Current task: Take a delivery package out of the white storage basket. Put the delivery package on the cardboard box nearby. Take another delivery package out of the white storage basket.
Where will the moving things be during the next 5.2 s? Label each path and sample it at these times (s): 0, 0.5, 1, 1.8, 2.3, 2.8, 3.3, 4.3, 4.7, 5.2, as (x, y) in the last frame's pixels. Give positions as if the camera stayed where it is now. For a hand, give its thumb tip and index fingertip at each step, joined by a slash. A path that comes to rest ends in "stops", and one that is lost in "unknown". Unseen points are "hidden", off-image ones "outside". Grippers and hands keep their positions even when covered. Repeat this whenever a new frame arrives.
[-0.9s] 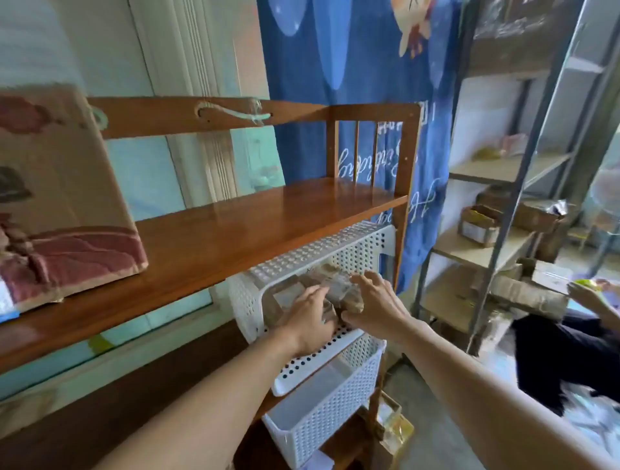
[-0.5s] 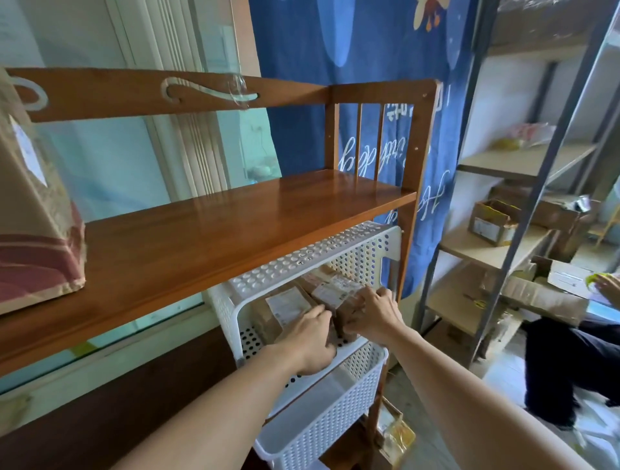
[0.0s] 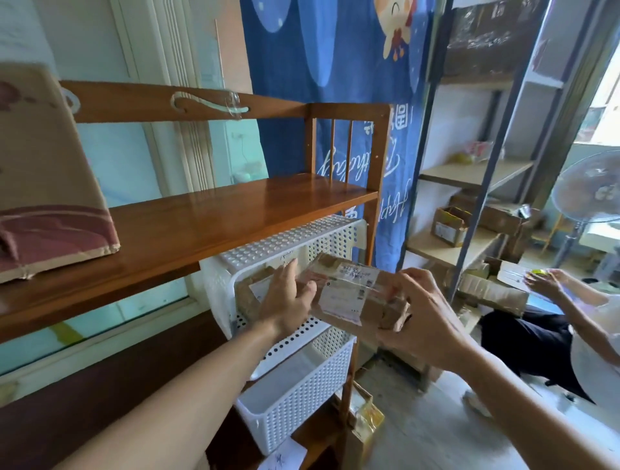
flat cardboard package with white label and red-printed tape: (351, 296) outside hidden hidden hidden hidden hidden hidden hidden hidden
crumpled cardboard package with clear tape and white label: (258, 293) (258, 293) (258, 293) (258, 293) (258, 293) (258, 293) (258, 293) (258, 293) (258, 293) (270, 297)
left hand: (318, 279)/(299, 257) outside unknown
right hand: (369, 334)/(378, 281) outside/(218, 458) unknown

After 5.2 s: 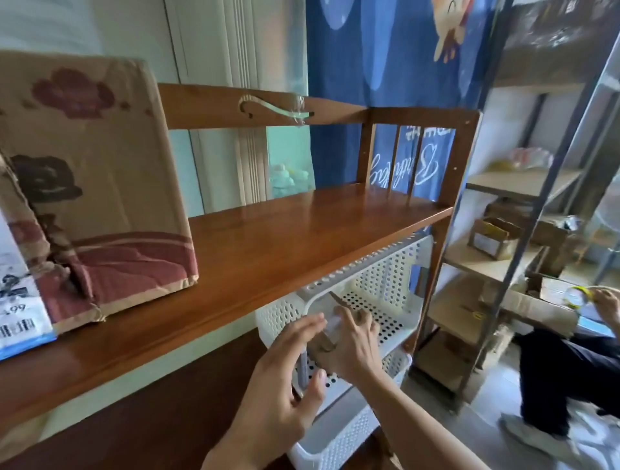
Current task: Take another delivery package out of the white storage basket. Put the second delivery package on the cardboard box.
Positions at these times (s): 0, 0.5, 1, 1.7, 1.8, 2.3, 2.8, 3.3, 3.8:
crumpled cardboard package with clear tape and white label: (330, 325) (453, 463) hidden hidden hidden hidden hidden hidden hidden
left hand: (322, 369)/(329, 319) outside/(329, 388) unknown
right hand: (310, 347)/(334, 309) outside/(479, 424) unknown

